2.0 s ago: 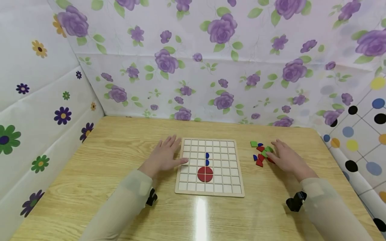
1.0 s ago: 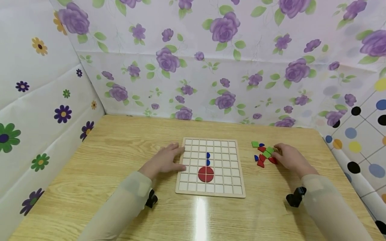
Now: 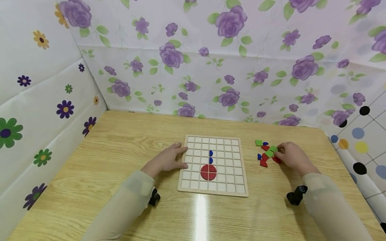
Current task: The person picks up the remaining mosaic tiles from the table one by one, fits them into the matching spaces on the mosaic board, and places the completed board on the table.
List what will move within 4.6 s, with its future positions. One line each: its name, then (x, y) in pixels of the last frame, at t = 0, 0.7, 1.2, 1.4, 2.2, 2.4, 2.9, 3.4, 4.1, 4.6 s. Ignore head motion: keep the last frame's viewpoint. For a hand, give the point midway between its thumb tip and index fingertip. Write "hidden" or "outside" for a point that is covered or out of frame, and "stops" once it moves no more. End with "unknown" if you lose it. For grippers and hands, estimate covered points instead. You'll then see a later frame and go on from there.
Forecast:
green square tile: (274, 149) (274, 149) (271, 148) (269, 148) (259, 147) (256, 147) (253, 147) (247, 147) (242, 148) (239, 148)
right hand: (271, 150) (271, 149) (268, 149) (266, 149) (256, 148) (254, 147) (251, 147) (246, 147) (241, 148) (237, 148)

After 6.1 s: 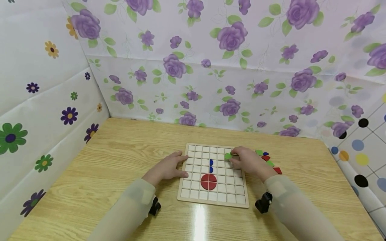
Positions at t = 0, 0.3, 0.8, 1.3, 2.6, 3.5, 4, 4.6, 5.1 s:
green square tile: (228, 157) (226, 157) (222, 157) (220, 156) (216, 156) (214, 154) stops
right hand: (226, 156) (224, 157) (220, 156) (218, 156) (214, 156) stops

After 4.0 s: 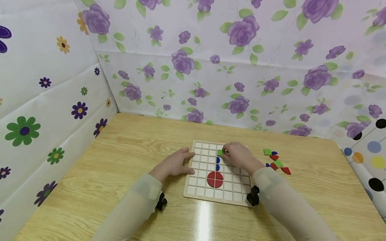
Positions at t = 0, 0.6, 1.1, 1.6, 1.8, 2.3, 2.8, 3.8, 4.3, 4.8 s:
right hand: (219, 153) (219, 154) (219, 154) (220, 154) (221, 155) (223, 154) (227, 153) (238, 154) (242, 155) (248, 154)

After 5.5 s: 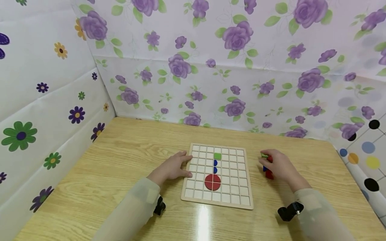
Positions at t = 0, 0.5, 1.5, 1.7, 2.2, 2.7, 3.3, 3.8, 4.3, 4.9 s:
green square tile: (264, 155) (265, 154) (265, 154) (265, 154) (264, 154) (264, 154) (264, 154) (263, 152) (261, 150) (257, 151)

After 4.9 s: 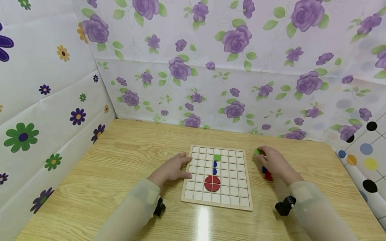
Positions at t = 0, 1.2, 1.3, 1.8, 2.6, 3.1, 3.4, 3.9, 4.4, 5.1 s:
green square tile: (256, 152) (247, 154) (246, 154) (242, 155) (238, 156) (236, 156) (234, 156) (231, 157) (230, 157) (227, 158)
right hand: (253, 151) (243, 154) (242, 154) (238, 155) (234, 156) (232, 156) (229, 156) (227, 156) (226, 156) (223, 157)

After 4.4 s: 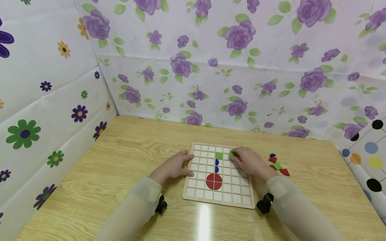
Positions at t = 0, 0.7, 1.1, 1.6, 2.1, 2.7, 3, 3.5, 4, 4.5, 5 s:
right hand: (228, 154) (225, 156) (224, 156) (224, 156) (223, 156) (224, 157) (225, 157) (226, 157) (231, 158) (237, 158) (243, 159)

